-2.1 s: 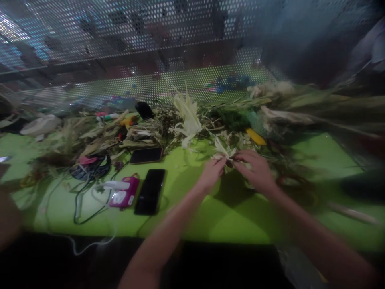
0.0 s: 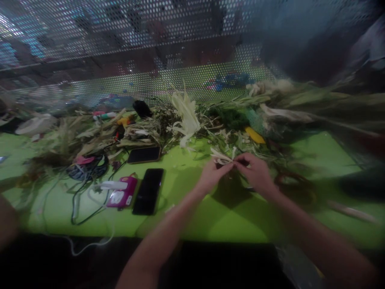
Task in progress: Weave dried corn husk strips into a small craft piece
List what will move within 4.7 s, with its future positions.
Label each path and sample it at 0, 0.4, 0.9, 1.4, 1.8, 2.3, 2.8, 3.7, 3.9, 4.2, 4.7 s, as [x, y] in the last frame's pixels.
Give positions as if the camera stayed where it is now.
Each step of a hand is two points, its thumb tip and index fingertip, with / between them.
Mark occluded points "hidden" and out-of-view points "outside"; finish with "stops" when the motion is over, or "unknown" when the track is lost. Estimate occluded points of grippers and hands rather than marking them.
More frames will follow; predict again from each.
left hand: [232, 165]/[230, 164] [230, 161]/[227, 161] [230, 161]/[226, 160] [231, 161]/[227, 161] [232, 166]/[228, 164] [230, 164]/[227, 165] [229, 167]/[229, 165] [231, 164]/[231, 167] [230, 164]/[229, 166] [230, 163]/[230, 166] [228, 159]/[229, 164]

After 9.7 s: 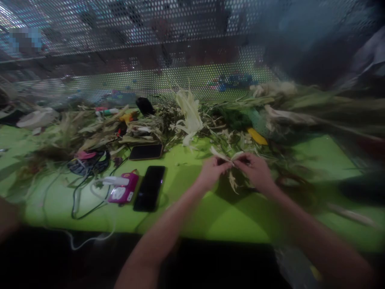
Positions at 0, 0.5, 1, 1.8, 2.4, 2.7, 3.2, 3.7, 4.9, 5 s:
woven corn husk strips: [232, 162] [224, 158] [225, 159] [229, 159] [228, 161] [229, 162] [229, 159] [228, 163] [232, 167] [231, 168]
right hand: [235, 162]/[235, 162] [231, 169]/[226, 166] [232, 169]/[228, 170] [236, 162]/[238, 153] [236, 163]/[237, 162] [239, 161]/[239, 159] [235, 161]/[234, 162] [233, 167]/[229, 167] stops

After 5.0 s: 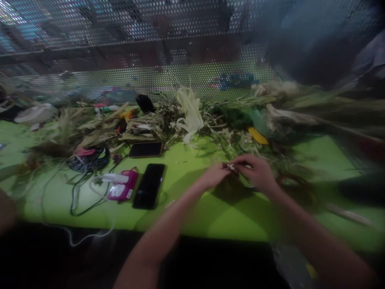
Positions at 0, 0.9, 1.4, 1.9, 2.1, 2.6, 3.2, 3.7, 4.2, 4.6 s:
left hand: [233, 171]/[237, 175] [230, 170]/[233, 175] [229, 169]/[229, 167] [228, 167]/[229, 164] [228, 164]/[230, 164] [229, 165]/[229, 162] [230, 162]/[229, 161] [230, 164]/[231, 162] [231, 165]/[235, 163] [229, 165]/[231, 163]

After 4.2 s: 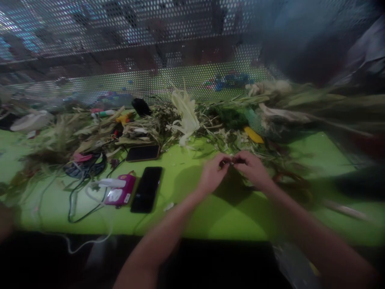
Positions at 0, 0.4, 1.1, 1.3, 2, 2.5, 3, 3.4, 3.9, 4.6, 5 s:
woven corn husk strips: [231, 162] [230, 161] [228, 158] [229, 158] [225, 157] [227, 157] [228, 159] [227, 158] [230, 160] [233, 163] [234, 164]
left hand: [228, 165]/[231, 163] [226, 165]/[227, 163] [227, 163]/[227, 162] [228, 163]/[227, 162] [224, 158]/[222, 158] [225, 160]/[222, 158] [228, 162]/[224, 160] [225, 161]/[223, 159] [229, 165]/[227, 160] [235, 169]/[231, 170] [241, 173]/[236, 174]
right hand: [236, 164]/[234, 165] [235, 161]/[234, 161] [233, 162]/[230, 161] [235, 162]/[231, 161] [232, 167]/[227, 166] [235, 162]/[234, 158] [234, 162]/[234, 161] [238, 160]/[237, 161] [233, 159]/[234, 161] [238, 155]/[238, 153] [234, 160]/[235, 162]

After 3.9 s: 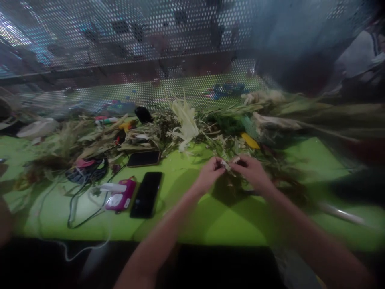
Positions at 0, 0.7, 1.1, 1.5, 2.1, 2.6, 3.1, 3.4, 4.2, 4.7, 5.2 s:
woven corn husk strips: [228, 165] [230, 168] [232, 169] [233, 164] [232, 159] [232, 162] [231, 160] [230, 160] [232, 162] [235, 166] [235, 168]
left hand: [227, 170]/[225, 165] [232, 174]/[229, 175] [238, 177]/[234, 179] [236, 168]/[235, 167] [231, 163]/[233, 163] [228, 163]/[235, 159] [232, 160]/[231, 161] [230, 161]/[231, 167] [233, 163]/[234, 167] [233, 169]/[233, 173] [237, 175]/[237, 178]
right hand: [230, 164]/[231, 166] [235, 161]/[235, 158] [231, 165]/[232, 167] [238, 155]/[237, 150] [231, 161]/[234, 154] [233, 164]/[237, 156] [232, 163]/[234, 159] [234, 161]/[234, 160] [234, 160]/[236, 160] [235, 161]/[235, 155] [235, 163]/[236, 165]

